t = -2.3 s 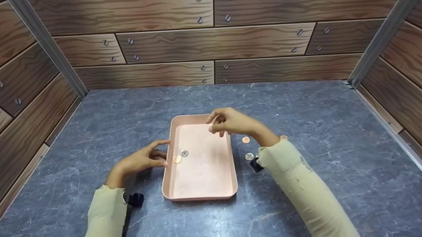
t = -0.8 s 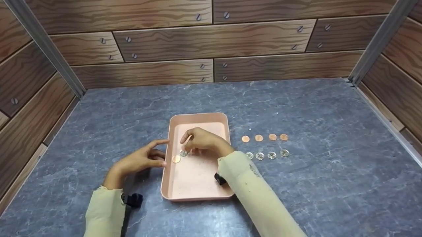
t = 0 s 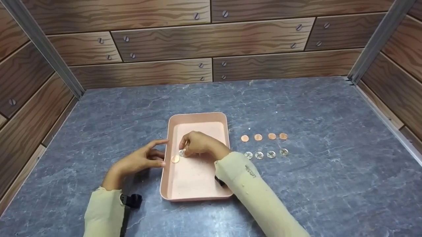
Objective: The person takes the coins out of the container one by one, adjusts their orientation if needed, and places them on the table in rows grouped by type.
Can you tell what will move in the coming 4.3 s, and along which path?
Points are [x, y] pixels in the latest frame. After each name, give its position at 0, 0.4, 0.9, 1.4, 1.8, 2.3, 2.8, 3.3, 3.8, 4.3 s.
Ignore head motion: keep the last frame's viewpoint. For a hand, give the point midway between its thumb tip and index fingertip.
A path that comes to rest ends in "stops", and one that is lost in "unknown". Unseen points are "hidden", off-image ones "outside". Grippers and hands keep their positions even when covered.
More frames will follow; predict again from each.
silver coin: [182, 153] [182, 153] [184, 153] [184, 153] [184, 152] [183, 148] [191, 136] [207, 138] [235, 131] [266, 129]
right hand: [192, 155] [193, 156] [193, 155] [192, 156] [191, 155] [193, 149] [198, 138] [214, 139] [242, 133] [269, 132]

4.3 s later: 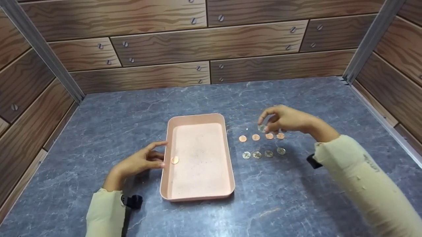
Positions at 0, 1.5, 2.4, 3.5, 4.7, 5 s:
silver coin: [262, 128] [294, 151] stops
right hand: [266, 131] [298, 154] [298, 154] [258, 130] [190, 133] [186, 141]

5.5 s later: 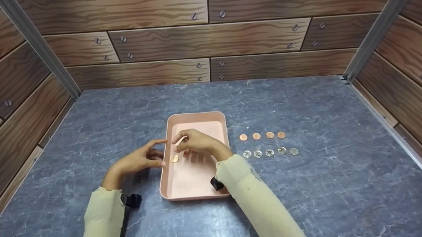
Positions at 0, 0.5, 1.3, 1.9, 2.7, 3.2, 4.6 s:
copper coin: [174, 159] [174, 159] [174, 158] [173, 158] [174, 157] [175, 152] [228, 126]
right hand: [182, 149] [182, 159] [183, 161] [183, 160] [183, 159] [183, 154] [232, 129]

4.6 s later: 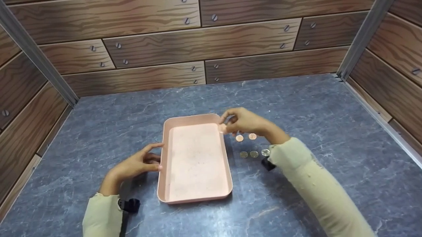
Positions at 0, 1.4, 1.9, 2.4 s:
copper coin: [223, 128] [289, 128] [288, 132] [287, 132]
right hand: [227, 131] [292, 131] [291, 135] [291, 136]

